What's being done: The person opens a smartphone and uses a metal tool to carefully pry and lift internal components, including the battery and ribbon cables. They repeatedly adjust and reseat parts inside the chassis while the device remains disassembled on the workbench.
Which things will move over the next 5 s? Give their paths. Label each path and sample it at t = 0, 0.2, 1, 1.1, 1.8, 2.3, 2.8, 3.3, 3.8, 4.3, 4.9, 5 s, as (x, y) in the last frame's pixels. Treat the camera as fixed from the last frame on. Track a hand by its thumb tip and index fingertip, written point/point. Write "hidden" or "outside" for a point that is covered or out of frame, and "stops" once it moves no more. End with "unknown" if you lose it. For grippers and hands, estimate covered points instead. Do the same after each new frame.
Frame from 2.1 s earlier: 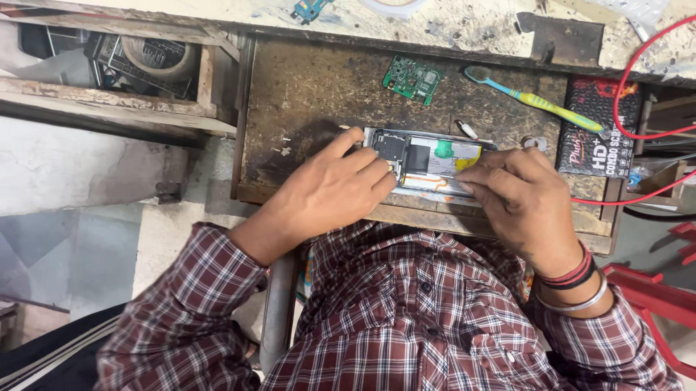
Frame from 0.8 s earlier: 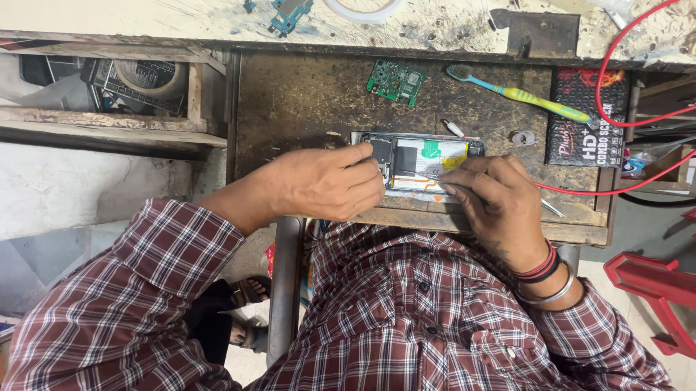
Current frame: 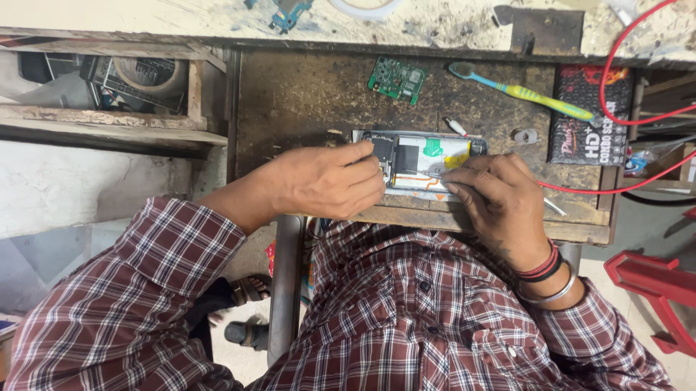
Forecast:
metal precision screwdriver: (444, 176) (449, 182) (464, 194) (466, 191) (463, 181) (444, 180) (453, 180) (460, 183) (461, 181) (479, 175) (525, 154) (518, 143)
left hand: (366, 187)/(365, 178) (367, 192)/(365, 181) outside outside (350, 19)/(355, 7) (370, 190)/(381, 182) (378, 192)/(379, 182) (386, 192)/(382, 180) (351, 7)/(349, 7) outside (390, 166)/(383, 109) (386, 192)/(379, 117)
right hand: (455, 187)/(450, 176) (457, 189)/(453, 178) (464, 195)/(456, 180) (464, 194)/(458, 179) (464, 190)/(461, 178) (457, 185)/(453, 172) (459, 188)/(455, 174) (461, 189)/(456, 174) (462, 190)/(457, 174) (469, 189)/(464, 173) (511, 164)/(517, 154) (519, 158)/(523, 148)

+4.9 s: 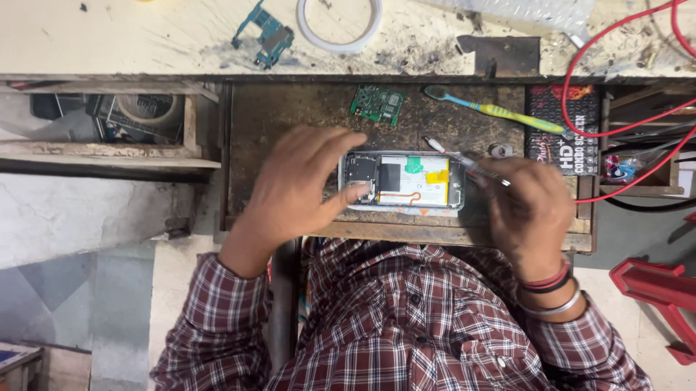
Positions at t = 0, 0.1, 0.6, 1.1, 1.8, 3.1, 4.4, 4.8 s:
opened smartphone: (403, 179) (401, 179) (401, 179) (401, 186) (404, 185) (416, 207) (413, 207) (347, 156)
metal precision screwdriver: (481, 171) (482, 160) (497, 155) stops
left hand: (365, 186)/(355, 134) (365, 210)/(354, 140) (362, 217)/(345, 140) (359, 218)/(348, 147) (363, 215)/(350, 151) (332, 183)/(326, 157) (391, 202)/(415, 177) (371, 185)/(363, 164)
right hand: (481, 179)/(485, 170) (490, 173)/(492, 163) (441, 205)/(450, 169) (425, 218)/(430, 159) (443, 213)/(445, 159) (472, 213)/(481, 217) (461, 229)/(461, 204) outside

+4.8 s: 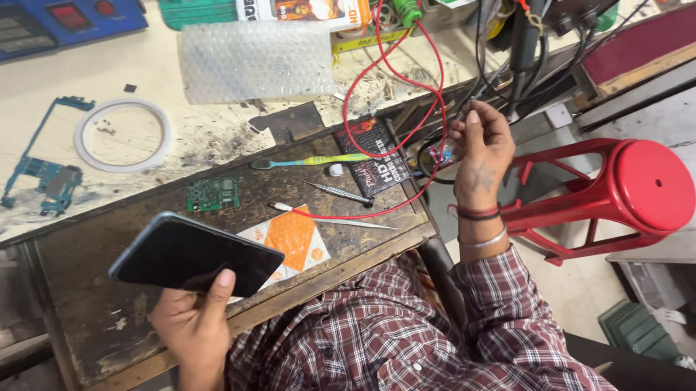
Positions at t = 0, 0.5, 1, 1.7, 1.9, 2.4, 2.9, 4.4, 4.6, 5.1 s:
opened smartphone: (198, 257) (194, 255) (194, 254) (213, 244) (219, 244) (225, 243) (225, 246) (193, 269) (193, 276) (259, 241)
beige charging cable: (474, 100) (496, 80) (463, 121) (362, 207) (355, 205) (358, 199) (363, 200) (348, 253) (348, 253) hidden
left hand: (228, 276)/(212, 261) (222, 272)/(203, 251) (220, 272)/(204, 252) (224, 259)/(220, 249) (226, 257)/(229, 248) (236, 258)/(234, 241) (241, 259)/(236, 242) (223, 278)/(199, 265) (226, 285)/(200, 270) (249, 318)/(193, 307)
right hand: (470, 105)/(470, 95) (512, 41)/(523, 29) (453, 116)/(454, 111) (328, 250)/(334, 243) (311, 249)/(318, 239) (306, 240)/(317, 231) (303, 244)/(315, 236) (313, 246)/(301, 226) (269, 266)/(265, 253) (316, 233)/(309, 226)

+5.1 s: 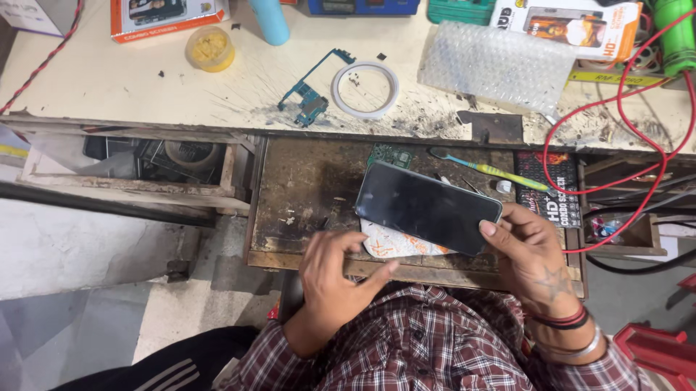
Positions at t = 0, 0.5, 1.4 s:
opened smartphone: (428, 209) (419, 226) (415, 215)
left hand: (403, 261)/(372, 228) (420, 260)/(439, 186) (410, 248)/(434, 179)
right hand: (483, 226)/(477, 217) (479, 219)/(467, 207) (475, 210)/(467, 197)

